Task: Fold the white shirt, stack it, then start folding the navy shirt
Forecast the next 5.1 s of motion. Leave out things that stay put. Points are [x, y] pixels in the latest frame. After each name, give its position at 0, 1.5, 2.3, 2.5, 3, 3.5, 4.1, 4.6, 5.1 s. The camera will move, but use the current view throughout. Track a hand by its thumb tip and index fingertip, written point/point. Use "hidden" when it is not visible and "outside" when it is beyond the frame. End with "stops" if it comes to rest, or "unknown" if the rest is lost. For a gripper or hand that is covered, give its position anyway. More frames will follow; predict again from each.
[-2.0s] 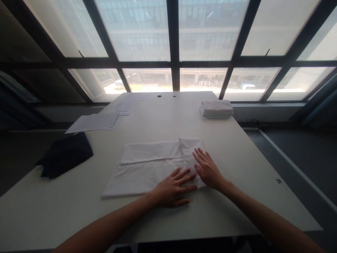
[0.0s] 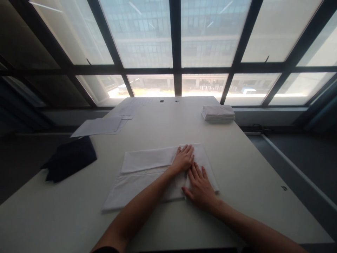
white shirt: [161, 175] [167, 177] [168, 175] [173, 174] [182, 171] stops
left hand: [193, 155]/[194, 148] [117, 183]/[114, 179] [127, 173]/[130, 164] [138, 166]/[142, 153] [177, 170]/[177, 163] [181, 192]/[180, 171] [178, 158]/[176, 149] [175, 158]/[177, 150] [178, 178]/[180, 163]
right hand: [183, 188]/[187, 167] [186, 189]/[185, 172] [186, 188]/[184, 173] [186, 188]/[185, 173] [185, 187]/[184, 172] [185, 188]/[183, 172] [186, 187]/[183, 172] [166, 212]/[165, 188] [195, 169]/[193, 160]

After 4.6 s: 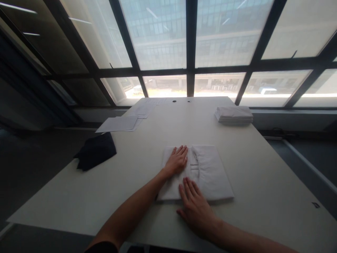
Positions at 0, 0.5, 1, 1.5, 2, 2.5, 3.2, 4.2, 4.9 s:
white shirt: [194, 171] [193, 170] [195, 170] [192, 169] [184, 168] [177, 171] [176, 173] [177, 174] [181, 169]
left hand: [187, 158]/[189, 150] [190, 178]/[192, 163] [197, 185]/[201, 170] [194, 178]/[198, 168] [195, 186]/[195, 183] [169, 151]/[173, 156] [164, 156]/[164, 149] [187, 160]/[191, 150] [181, 145]/[184, 143]
right hand: [177, 210]/[177, 186] [208, 170]/[205, 161] [217, 165]/[214, 163] [210, 165]/[204, 155] [193, 164]/[189, 151] [163, 178]/[161, 171] [179, 163]/[184, 152] [156, 219]/[156, 188] [165, 211]/[165, 202]

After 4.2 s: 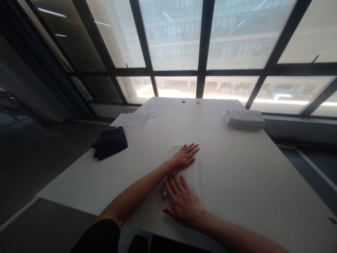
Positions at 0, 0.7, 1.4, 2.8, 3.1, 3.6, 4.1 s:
white shirt: [184, 171] [188, 167] [196, 157] [240, 157] stops
left hand: [194, 158]/[198, 149] [189, 143]/[191, 142] [176, 150]/[177, 143] [222, 165]/[222, 156] [220, 164]/[217, 153] [220, 166]/[221, 156] [219, 155]/[219, 152]
right hand: [163, 210]/[164, 181] [172, 204]/[172, 196] [190, 164]/[192, 152] [226, 169]/[229, 159] [229, 166]/[232, 157] [251, 177]/[251, 167] [267, 162]/[266, 162]

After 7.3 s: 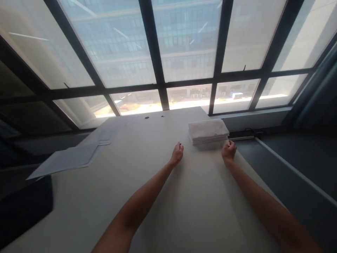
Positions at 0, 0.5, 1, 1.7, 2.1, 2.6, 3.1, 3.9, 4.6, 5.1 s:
left hand: [183, 145]/[182, 142] [167, 177]/[169, 167] [160, 187]/[163, 175] [159, 192]/[163, 181] [158, 195]/[163, 183] [159, 196]/[163, 184] [159, 199]/[164, 185] [159, 198]/[164, 185] [139, 202]/[146, 189] [86, 194]/[89, 185]
right hand: [227, 142]/[229, 139] [201, 164]/[203, 157] [165, 186]/[166, 174] [167, 190]/[167, 179] [168, 192]/[166, 181] [168, 194]/[166, 183] [170, 197]/[167, 185] [168, 195]/[166, 184] [170, 194]/[168, 184] [170, 187]/[170, 178]

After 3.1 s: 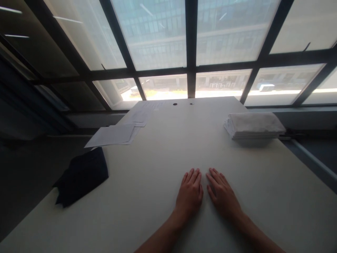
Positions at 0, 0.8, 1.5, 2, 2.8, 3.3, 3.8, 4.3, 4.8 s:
navy shirt: [83, 176] [83, 176] [83, 176] [83, 176] [85, 174] [105, 174] [140, 169] [182, 167] [181, 168]
left hand: [200, 186]/[203, 173] [200, 185]/[204, 173] [180, 184]/[186, 174] [131, 167]/[132, 160] [116, 172]/[110, 170] [105, 175]/[94, 171] [135, 174]/[126, 165] [176, 169]/[171, 154] [170, 164]/[169, 155]
right hand: [210, 186]/[205, 174] [208, 184]/[204, 172] [209, 183]/[205, 173] [209, 176]/[207, 167] [209, 176]/[207, 167] unknown

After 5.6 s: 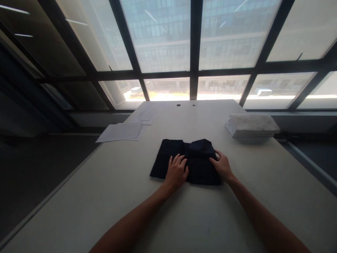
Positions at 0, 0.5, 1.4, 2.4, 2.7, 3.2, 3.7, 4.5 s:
navy shirt: [186, 162] [187, 160] [192, 160] [199, 160] [204, 161] [196, 164] stops
left hand: [187, 168]/[190, 160] [184, 172]/[187, 158] [184, 170]/[186, 159] [178, 172]/[185, 159] [168, 163]/[176, 150] [133, 168]/[134, 155] [147, 163]/[142, 154] [132, 156]/[136, 149]
right hand: [209, 157]/[212, 150] [197, 172]/[195, 156] [227, 159]/[226, 147] [210, 157]/[214, 149] [216, 159]/[217, 150] [221, 161]/[223, 153] stops

